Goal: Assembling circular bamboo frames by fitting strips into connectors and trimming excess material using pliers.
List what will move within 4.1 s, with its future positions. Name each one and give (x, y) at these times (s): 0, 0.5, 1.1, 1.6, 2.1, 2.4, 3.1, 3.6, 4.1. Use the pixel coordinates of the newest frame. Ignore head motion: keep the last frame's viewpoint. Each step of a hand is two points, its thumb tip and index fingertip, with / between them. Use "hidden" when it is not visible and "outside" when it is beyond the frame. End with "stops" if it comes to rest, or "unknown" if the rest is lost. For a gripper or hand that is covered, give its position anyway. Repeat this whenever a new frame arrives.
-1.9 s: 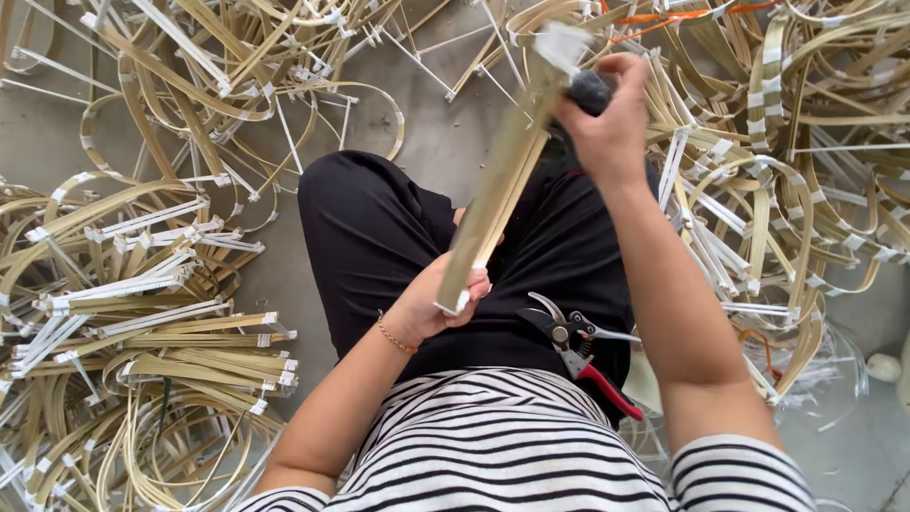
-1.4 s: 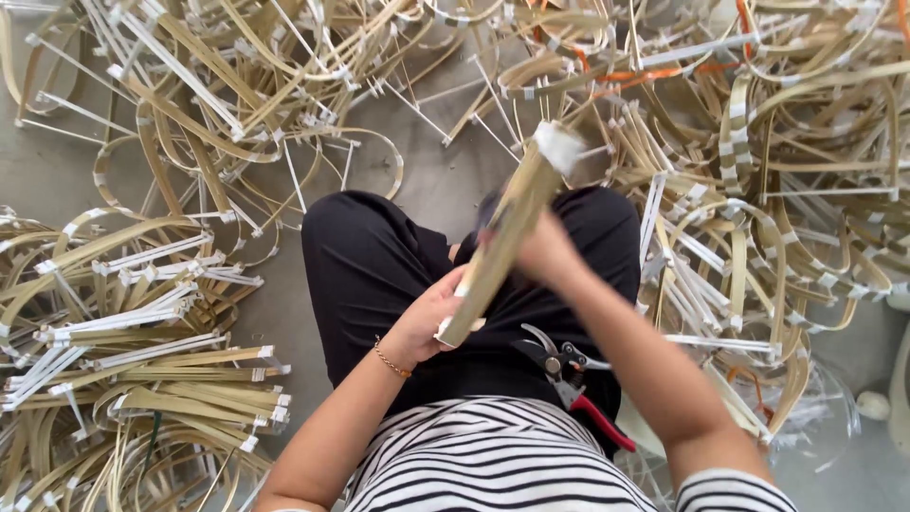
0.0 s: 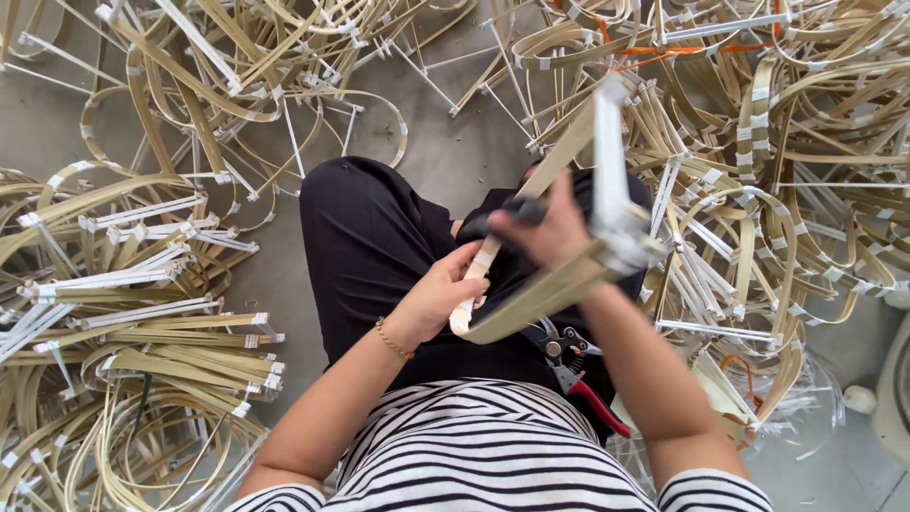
U-shaped bamboo frame with white crossbars: (555, 235) (539, 209) (472, 192) (516, 217) (503, 289) (475, 269) hidden hidden hidden
dark gray cloth: (515, 216) (566, 132) (498, 224) (493, 215) (500, 217) (568, 215) (704, 426) (612, 336) hidden
left hand: (489, 277)/(498, 251) (481, 292)/(494, 258) (473, 273)/(483, 241) (483, 265)/(496, 233) (478, 270)/(489, 234) (475, 254)/(485, 230) (312, 142)/(304, 135) (325, 129)/(317, 125) (337, 148)/(328, 140)
right hand: (494, 219)/(533, 175) (538, 158)/(572, 116) (488, 231)/(500, 209) (500, 213)/(512, 215) (486, 228)/(496, 208) (553, 218)/(558, 180) (708, 427)/(719, 395) (602, 342)/(614, 340) (645, 298)/(659, 293)

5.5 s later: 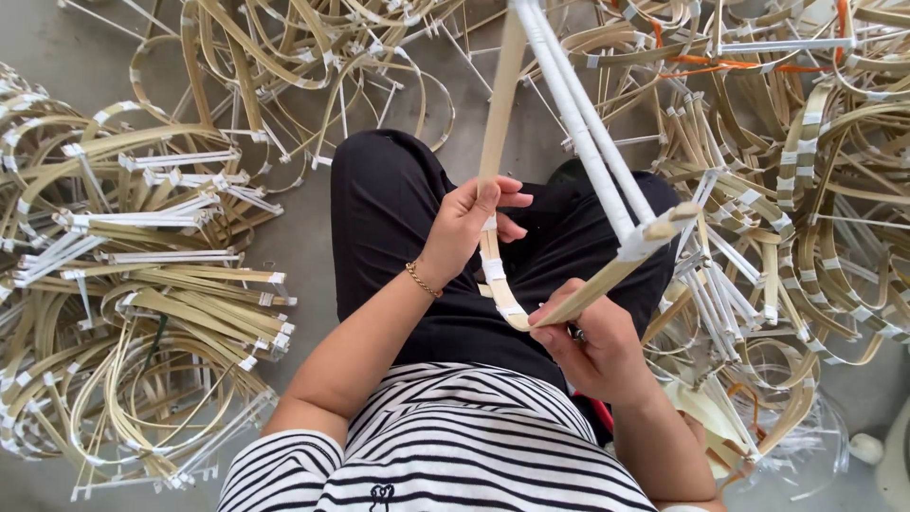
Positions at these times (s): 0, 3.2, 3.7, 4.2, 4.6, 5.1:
U-shaped bamboo frame with white crossbars: (569, 192) (631, 158) (626, 151) (601, 213) (547, 192) (525, 195)
right hand: (541, 324)/(540, 315) (655, 213)/(648, 199) (646, 211)/(638, 196) (631, 255)/(633, 234) (550, 298)/(549, 272) (534, 306)/(534, 273)

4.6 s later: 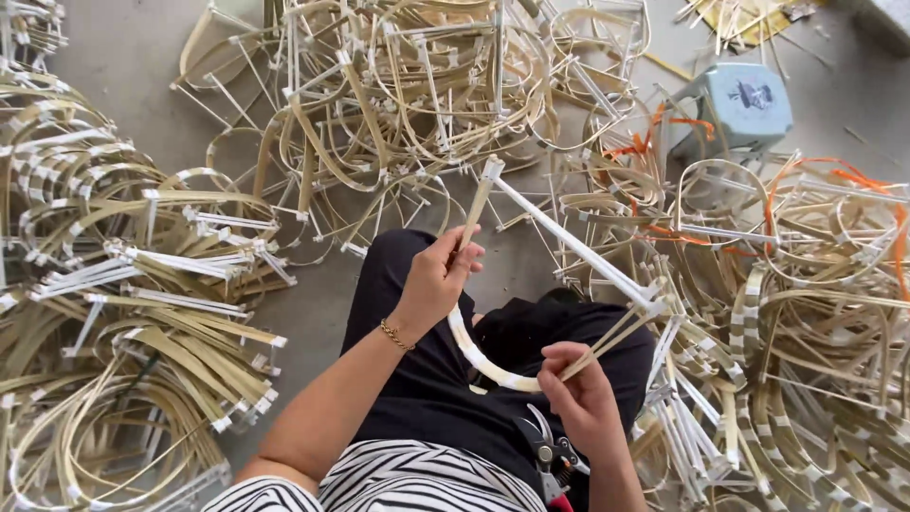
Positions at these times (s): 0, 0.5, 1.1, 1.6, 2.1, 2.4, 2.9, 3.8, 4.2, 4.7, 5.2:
U-shaped bamboo frame with white crossbars: (547, 292) (529, 291) (546, 284) (541, 323) (521, 315) (451, 313) (440, 386) (436, 380) (461, 334) (466, 383) (413, 400)
red-handled pruning shears: (555, 466) (555, 466) (555, 466) (555, 466) (555, 466) (555, 466) (555, 466) (555, 466) (555, 466) (579, 477) (557, 394)
left hand: (473, 250)/(478, 233) (475, 269)/(484, 259) (473, 296)/(479, 286) (502, 253)/(495, 219) (468, 233)/(477, 213) (481, 293)/(505, 267) (499, 415)/(515, 403) (502, 430)/(511, 414) (514, 342)/(533, 320) (488, 270)/(504, 243) (507, 321)/(510, 339)
right hand: (546, 377)/(549, 354) (535, 379)/(538, 350) (566, 360)/(565, 331) (567, 380)/(559, 359) (550, 399)/(545, 370) (602, 375)/(602, 358) (528, 412)/(541, 442) (517, 448)/(524, 475) (536, 460)/(562, 409) outside/(612, 465) (544, 453)/(543, 392)

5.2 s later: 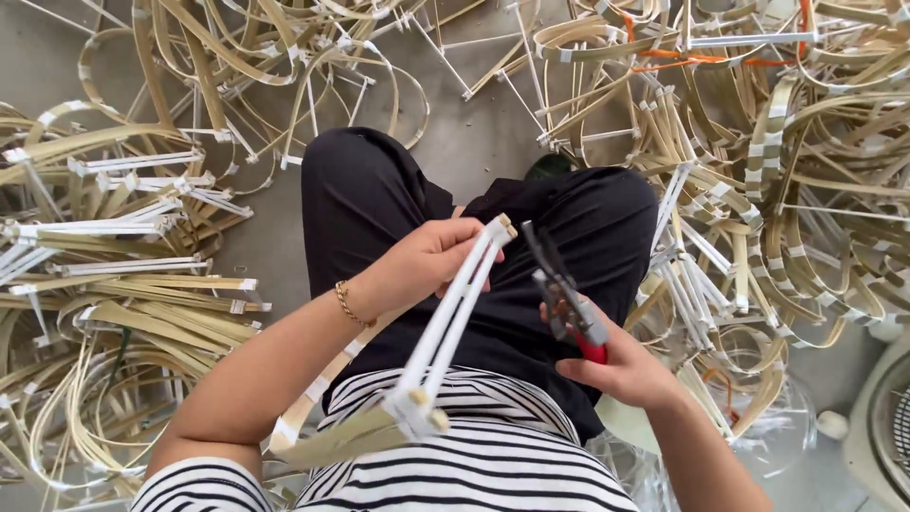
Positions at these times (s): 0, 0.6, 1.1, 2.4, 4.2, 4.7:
U-shaped bamboo frame with white crossbars: (398, 356) (452, 392) (485, 238) hidden hidden hidden
U-shaped bamboo frame with white crossbars: hidden hidden hidden (756, 203) (526, 276) (550, 254)
red-handled pruning shears: (566, 299) (573, 322) (566, 335) (561, 358) stops
left hand: (486, 240)/(496, 259) (524, 285)/(526, 299) (468, 141)/(483, 127) (431, 203)/(434, 197) (361, 331)/(366, 326) (328, 422)/(330, 416)
right hand: (561, 365)/(550, 299) (564, 368)/(567, 303) (570, 375)/(576, 323) (788, 226)/(809, 220) (596, 296)/(584, 300) (836, 324)/(810, 322)

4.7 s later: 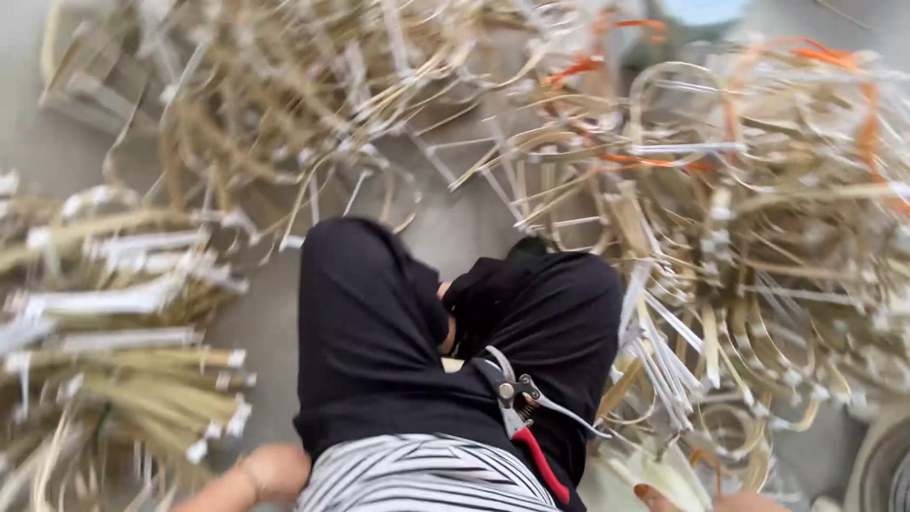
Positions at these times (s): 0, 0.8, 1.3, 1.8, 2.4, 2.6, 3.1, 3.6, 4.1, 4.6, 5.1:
U-shaped bamboo frame with white crossbars: (518, 309) (554, 273) (547, 271) (494, 312) (432, 301) (385, 365) (384, 378) (381, 390) (373, 326) (353, 366) (432, 469)
red-handled pruning shears: (518, 410) (518, 410) (518, 410) (518, 410) (518, 410) (518, 410) (518, 410) (518, 410) (518, 410) (603, 421) (547, 417)
left hand: (301, 485)/(303, 480) (450, 287)/(454, 251) (449, 286)/(458, 273) (420, 233)/(432, 223) (421, 262)/(438, 229) (461, 359)/(468, 351) (461, 412)/(457, 398) (459, 421)/(451, 407) (428, 290)/(434, 258) (445, 289)/(473, 272) (501, 359)/(515, 369)
right hand: (772, 380)/(750, 378) (575, 346)/(573, 324) (566, 358)/(560, 331) (523, 398)/(516, 372) (551, 369)/(544, 347) (549, 365)/(535, 369) (492, 400)/(493, 417) (477, 401)/(487, 420) (534, 439)/(549, 381) (609, 473)/(595, 445) (542, 494)/(548, 412)

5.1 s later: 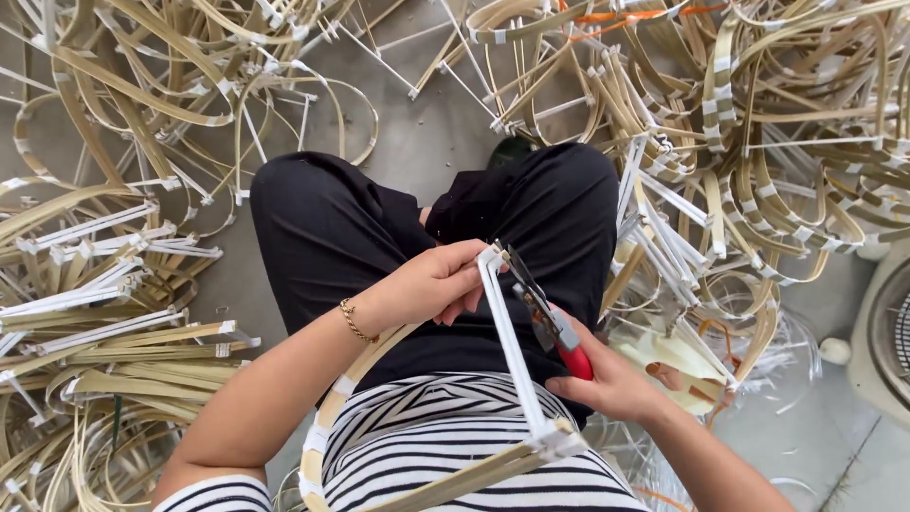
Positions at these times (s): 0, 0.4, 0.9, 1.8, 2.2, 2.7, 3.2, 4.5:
U-shaped bamboo frame with white crossbars: (434, 391) (451, 396) (423, 358) (386, 272) (501, 224) (563, 197) (480, 153) (505, 170)
dark gray cloth: hidden hidden hidden hidden hidden hidden (607, 321) (455, 224)
red-handled pruning shears: (547, 316) (551, 321) (562, 269) (565, 258) (550, 340) (562, 343) stops
left hand: (486, 269)/(503, 275) (497, 278)/(513, 283) (467, 243)/(485, 241) (429, 192)/(445, 194) (420, 144)/(434, 129) (489, 255)/(495, 230) (483, 254)/(495, 235) (457, 261)/(469, 234)
right hand: (552, 389)/(548, 311) (554, 381)/(551, 300) (550, 319)/(549, 285) (565, 314)/(575, 253) (554, 366)/(557, 286) (543, 307)/(564, 280) (597, 336)/(601, 328) (474, 213)/(486, 172)

